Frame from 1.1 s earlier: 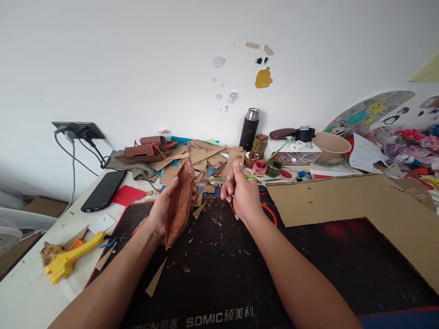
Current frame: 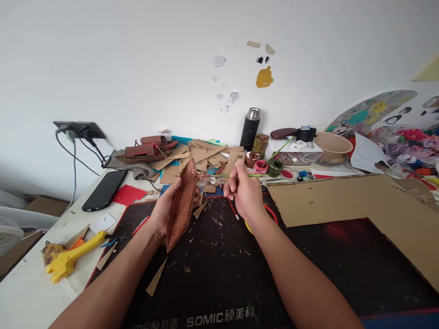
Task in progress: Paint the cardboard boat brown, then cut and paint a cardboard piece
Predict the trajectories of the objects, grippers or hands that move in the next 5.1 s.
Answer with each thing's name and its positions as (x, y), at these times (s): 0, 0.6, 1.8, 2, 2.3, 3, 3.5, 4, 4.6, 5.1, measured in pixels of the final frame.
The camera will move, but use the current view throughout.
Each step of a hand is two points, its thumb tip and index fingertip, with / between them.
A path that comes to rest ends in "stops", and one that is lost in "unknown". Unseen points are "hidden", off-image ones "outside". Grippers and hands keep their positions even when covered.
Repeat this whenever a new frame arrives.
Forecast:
green-handled paintbrush: (233, 176) (235, 175) (228, 182) (231, 181) (238, 174) (238, 173) (235, 175) (241, 172) (241, 172) (237, 175)
left hand: (185, 179)/(198, 179) (187, 179)/(200, 180) (182, 178)/(193, 179) (186, 179)/(198, 182) (188, 181)/(202, 183) (189, 181)/(201, 185) (189, 180)/(201, 185) (190, 183)/(204, 190) (190, 184)/(203, 189) (189, 182)/(203, 184)
right hand: (240, 155)/(233, 177) (242, 154)/(234, 176) (234, 158)/(226, 182) (238, 156)/(230, 178) (249, 152)/(237, 174) (249, 152)/(238, 175) (245, 153)/(236, 176) (253, 151)/(240, 173) (254, 150)/(241, 172) (250, 151)/(239, 176)

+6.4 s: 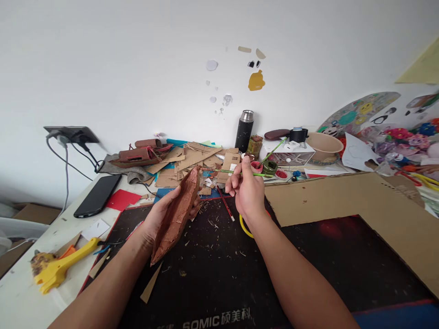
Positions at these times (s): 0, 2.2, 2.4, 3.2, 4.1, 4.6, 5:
brown cardboard boat hull: (176, 216) hidden (179, 216) (177, 202) (176, 197) stops
green-handled paintbrush: (237, 173) (234, 174) (234, 174) (239, 177) (208, 196) (208, 197) (211, 194)
right hand: (250, 152)/(236, 174) (245, 155)/(231, 177) (245, 156)/(231, 176) (240, 156)/(230, 180) (205, 176)/(205, 201) stops

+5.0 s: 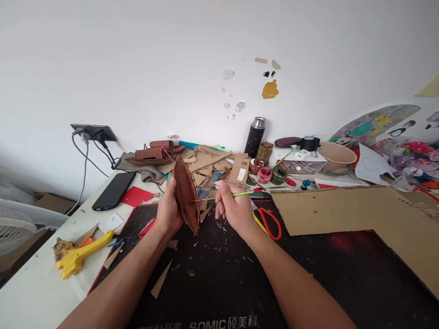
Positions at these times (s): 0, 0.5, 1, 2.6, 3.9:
green-handled paintbrush: (224, 196) (221, 199) (219, 203) (224, 200) (248, 186)
right hand: (218, 181)/(216, 204) (217, 181)/(215, 204) (215, 183)/(213, 207) (216, 186)/(214, 207) (240, 170)/(233, 189)

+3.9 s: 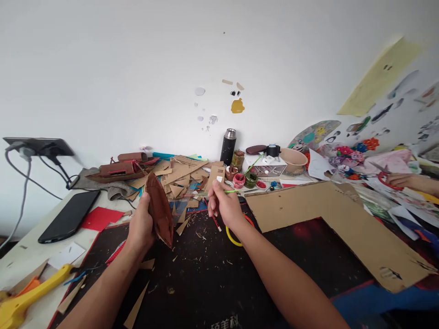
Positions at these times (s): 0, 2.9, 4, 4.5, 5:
brown cardboard boat hull: (160, 209) hidden (163, 193) (176, 197) (178, 197)
green-handled paintbrush: (222, 193) hidden (241, 152) stops
right hand: (213, 180)/(209, 197) (232, 143)/(231, 156) (197, 196)/(190, 202) (194, 197)/(194, 208) (195, 198)/(202, 214)

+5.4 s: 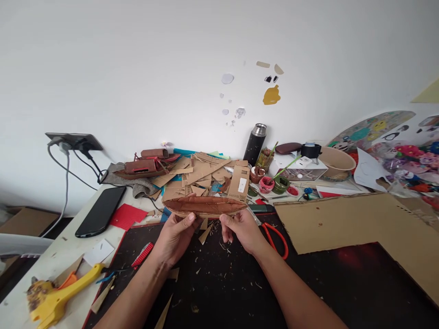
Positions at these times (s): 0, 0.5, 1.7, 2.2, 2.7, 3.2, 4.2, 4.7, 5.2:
brown cardboard boat hull: (205, 207) (208, 206) (155, 187) (152, 206) (156, 204) stops
left hand: (195, 211)/(194, 196) (196, 212)/(194, 202) (149, 195)/(150, 187) (148, 196)/(149, 198) unknown
right hand: (218, 213)/(219, 218) (215, 217)/(217, 198) (206, 226)/(203, 216) (207, 225)/(203, 217) (208, 225)/(203, 219) (208, 227)/(203, 223) (213, 217)/(217, 234) (213, 216)/(217, 232) (208, 223)/(211, 237)

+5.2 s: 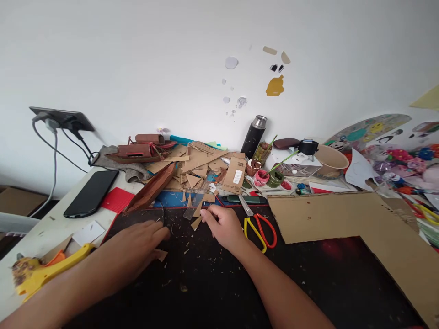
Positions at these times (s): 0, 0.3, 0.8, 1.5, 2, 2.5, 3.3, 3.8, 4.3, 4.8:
rectangular cardboard piece: (199, 155) (199, 155) (199, 155) (205, 153) (211, 146) (210, 144) (211, 182) (203, 178) (198, 194) (203, 196)
left hand: (157, 253)/(167, 247) (199, 175)/(208, 174) (212, 169)/(223, 168) (216, 158)/(217, 160) (211, 146)/(217, 133) (211, 139)/(210, 133) (203, 182)/(196, 182) (180, 158)/(184, 164) (182, 184)/(179, 193) (186, 189)/(185, 193)
right hand: (201, 210)/(204, 223) (199, 211)/(203, 223) (195, 216)/(197, 222) (192, 220)/(197, 223) (192, 222)/(196, 224) (192, 223)/(198, 226) (222, 186)/(219, 197) (213, 179)/(215, 191) (210, 189)/(213, 203) (217, 186)/(212, 199)

